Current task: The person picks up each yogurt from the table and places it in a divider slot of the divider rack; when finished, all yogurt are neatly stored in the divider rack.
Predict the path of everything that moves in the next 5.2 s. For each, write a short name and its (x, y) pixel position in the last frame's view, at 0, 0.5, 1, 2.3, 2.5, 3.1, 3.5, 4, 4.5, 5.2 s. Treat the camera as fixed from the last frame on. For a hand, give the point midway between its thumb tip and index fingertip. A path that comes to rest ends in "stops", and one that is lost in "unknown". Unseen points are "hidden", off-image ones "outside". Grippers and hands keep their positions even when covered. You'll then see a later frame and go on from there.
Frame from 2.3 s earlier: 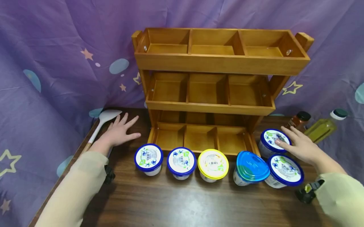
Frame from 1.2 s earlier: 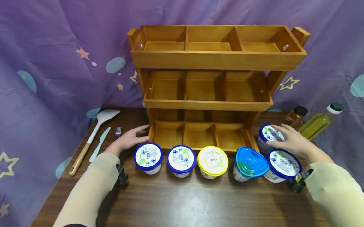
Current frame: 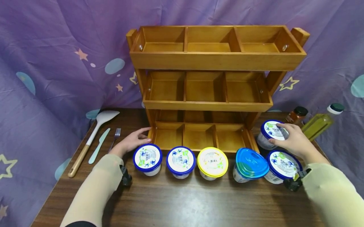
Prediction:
yogurt tub with blue-rimmed white lid: (273, 134) (270, 130) (249, 129) (236, 136) stops
yogurt tub with blue-rimmed white lid: (282, 167) (282, 167) (282, 167) (282, 167) (282, 167) (282, 167) (282, 167) (280, 168) (279, 163) (274, 160)
right hand: (276, 132) (272, 128) (254, 129) (239, 134) (242, 132) (263, 138) (275, 147) (280, 156) stops

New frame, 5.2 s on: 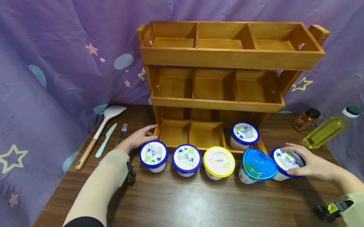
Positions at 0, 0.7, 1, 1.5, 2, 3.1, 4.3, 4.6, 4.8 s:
yogurt tub with blue-rimmed white lid: (287, 163) (286, 161) (291, 153) (295, 134) (277, 130) (223, 130) (207, 134) stops
right hand: (286, 157) (287, 157) (292, 150) (297, 133) (278, 131) (226, 131) (210, 133) (210, 134) (212, 132)

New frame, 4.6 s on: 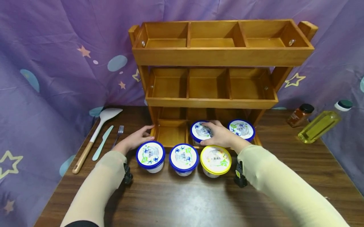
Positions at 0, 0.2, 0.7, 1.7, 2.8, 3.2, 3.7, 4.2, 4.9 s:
yogurt tub with triangular blue lid: (247, 162) (247, 162) (247, 162) (247, 162) (248, 160) (248, 159) (249, 160) (250, 156) (245, 136)
right hand: (206, 133) (208, 131) (214, 128) (236, 141) (254, 155) (254, 157) (255, 158) (257, 154) (255, 135)

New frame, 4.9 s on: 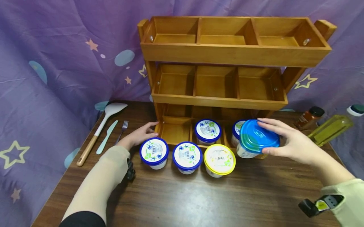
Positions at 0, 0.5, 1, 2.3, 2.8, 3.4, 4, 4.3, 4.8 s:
yogurt tub with triangular blue lid: (258, 139) (235, 125) (207, 125) (175, 127) stops
right hand: (262, 136) (240, 125) (214, 125) (182, 126) (180, 128) (182, 127) (209, 135) (221, 144) (224, 162)

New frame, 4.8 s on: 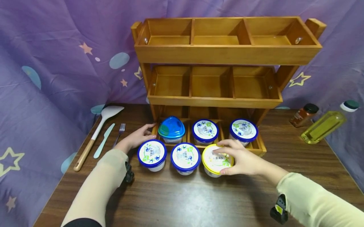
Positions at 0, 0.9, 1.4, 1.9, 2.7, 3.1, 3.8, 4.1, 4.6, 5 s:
yogurt tub with yellow-rimmed lid: (217, 160) (218, 161) (223, 154) (229, 141) (245, 108) (260, 93) (267, 88) (263, 86) (260, 83) (260, 83)
right hand: (222, 161) (222, 163) (227, 157) (234, 144) (250, 114) (266, 100) (272, 96) (267, 94) (264, 90) (266, 89)

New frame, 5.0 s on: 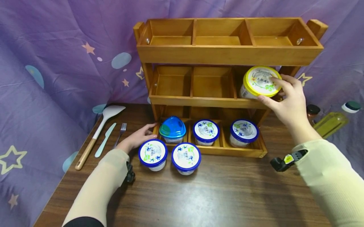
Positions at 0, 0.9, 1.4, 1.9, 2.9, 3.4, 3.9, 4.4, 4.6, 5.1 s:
yogurt tub with blue-rimmed white lid: (186, 159) (186, 159) (186, 159) (186, 159) (185, 158) (187, 158) (189, 157) (193, 151) (196, 144) (206, 124)
right hand: (267, 89) (267, 100) (237, 123) (208, 142) (192, 159) (193, 160) (194, 159) (199, 151) (202, 145) (212, 125)

